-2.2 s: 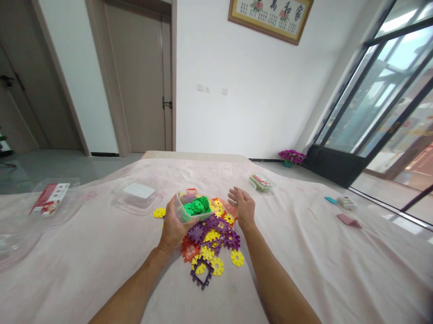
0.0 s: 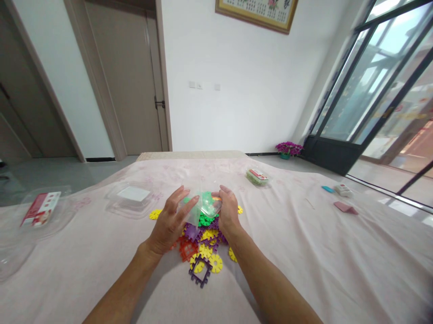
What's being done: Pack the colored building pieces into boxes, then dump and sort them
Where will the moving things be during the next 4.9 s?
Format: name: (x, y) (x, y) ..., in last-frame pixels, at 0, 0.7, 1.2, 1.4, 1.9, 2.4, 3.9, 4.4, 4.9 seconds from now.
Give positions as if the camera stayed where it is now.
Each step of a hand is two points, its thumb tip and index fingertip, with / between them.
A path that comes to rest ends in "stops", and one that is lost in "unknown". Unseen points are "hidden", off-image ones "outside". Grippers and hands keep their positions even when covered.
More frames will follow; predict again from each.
clear hinged plastic box: (200, 207) (197, 205) (191, 203) (191, 204) (182, 205) (161, 216) hidden outside outside
bunch of green gear pieces: (208, 211) (208, 211) (208, 211) (208, 211) (208, 211) (208, 211) (208, 211) (201, 209) (185, 223)
pile of mixed colored building pieces: (203, 237) (203, 237) (203, 237) (203, 237) (203, 237) (203, 237) (203, 237) (203, 237) (192, 233)
left hand: (185, 212)/(198, 199) (190, 211)/(180, 188) (195, 213)/(170, 192) (190, 211)/(167, 192) (176, 211)/(155, 193) (149, 229)/(141, 209) unknown
right hand: (219, 192)/(220, 186) (218, 190)/(219, 187) (215, 185)/(213, 202) (224, 181)/(223, 182) (200, 205)/(196, 195) (189, 220)/(180, 213) (209, 204)/(202, 203) (208, 212)/(210, 202) (206, 208)/(202, 211)

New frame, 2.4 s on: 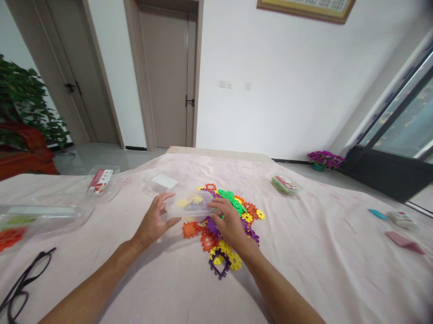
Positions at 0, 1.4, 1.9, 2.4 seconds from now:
clear hinged plastic box: (189, 206) hidden (75, 247) (75, 247)
bunch of green gear pieces: (230, 200) (230, 200) (228, 207) (213, 216)
right hand: (213, 215)/(207, 207) (233, 204)/(226, 201) (230, 212)/(233, 203) (229, 207)/(225, 210)

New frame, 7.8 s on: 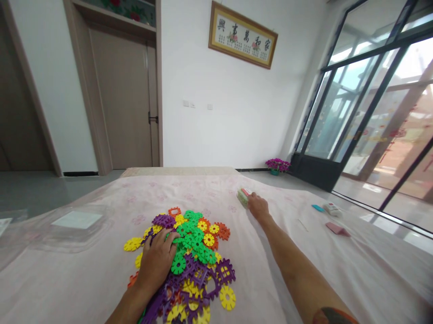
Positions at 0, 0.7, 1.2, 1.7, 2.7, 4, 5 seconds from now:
small clear box with red and white label: (246, 197) (163, 247) (171, 245) (173, 258) (173, 259) (170, 260) (180, 243)
bunch of lime green building pieces: (244, 199) (163, 249) (169, 251) (176, 263) (179, 260) (177, 258) (176, 234)
left hand: (172, 243)/(179, 237) (140, 242)/(152, 219) (171, 261)/(156, 230) (185, 270)/(176, 243) (182, 266)/(183, 246) (180, 267)/(181, 252) (171, 258)/(172, 262)
right hand: (250, 201)/(249, 200) (199, 241)/(194, 237) (201, 245)/(191, 233) (182, 248)/(178, 242) (191, 249)/(184, 246) (188, 254)/(180, 247) (237, 215)/(235, 214)

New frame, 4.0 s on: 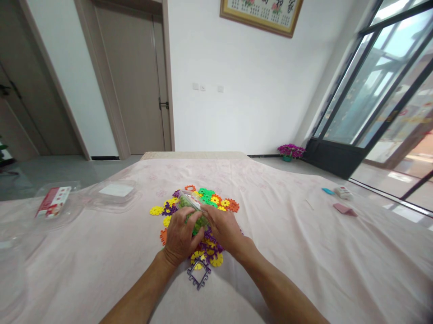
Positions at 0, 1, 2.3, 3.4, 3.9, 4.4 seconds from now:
small clear box with red and white label: (195, 214) (200, 206) (210, 193) (179, 206) (93, 225) hidden
bunch of lime green building pieces: (197, 220) (194, 203) (213, 209) (213, 209) (213, 209) (194, 221)
left hand: (200, 225)/(201, 214) (192, 218)/(194, 220) (186, 189)/(190, 192) (174, 224)/(174, 227) (106, 241)/(106, 239) unknown
right hand: (206, 216)/(199, 211) (247, 191)/(245, 190) (253, 193)/(254, 196) (232, 187)/(222, 191) (232, 199)/(229, 196) (206, 212)/(205, 207)

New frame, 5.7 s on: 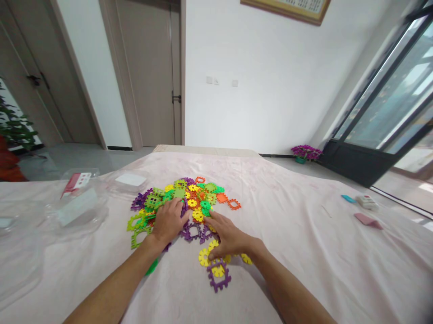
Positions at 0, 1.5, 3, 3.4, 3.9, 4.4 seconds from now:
bunch of lime green building pieces: (154, 209) (176, 225) (168, 246) stops
pile of mixed colored building pieces: (183, 216) (182, 223) (179, 223) (180, 220) (180, 222) (175, 222)
left hand: (189, 210)/(184, 207) (173, 201)/(175, 195) (172, 206)/(173, 202) (161, 197)/(162, 192) (170, 200)/(169, 191) (167, 192)/(170, 185)
right hand: (209, 254)/(204, 218) (184, 194)/(184, 187) (189, 201)/(188, 198) (208, 188)/(209, 182) (204, 197)/(206, 190) (177, 201)/(178, 184)

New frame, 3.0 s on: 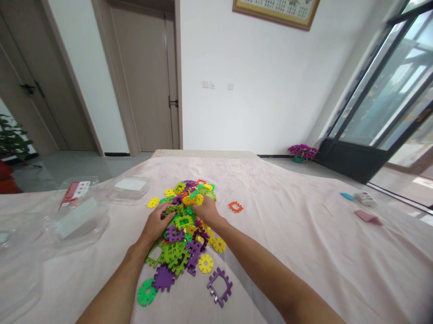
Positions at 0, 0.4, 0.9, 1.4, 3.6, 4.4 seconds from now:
pile of mixed colored building pieces: (183, 229) (183, 226) (183, 228) (179, 229) (181, 220) (180, 203)
left hand: (174, 212)/(175, 208) (163, 204)/(163, 199) (172, 206)/(170, 197) (168, 198)/(171, 190) (223, 300)/(225, 284) (194, 213)/(200, 211)
right hand: (191, 206)/(190, 203) (210, 192)/(210, 186) (206, 201)/(208, 194) (180, 207)/(179, 189) (218, 210)/(215, 203) (217, 216)/(210, 213)

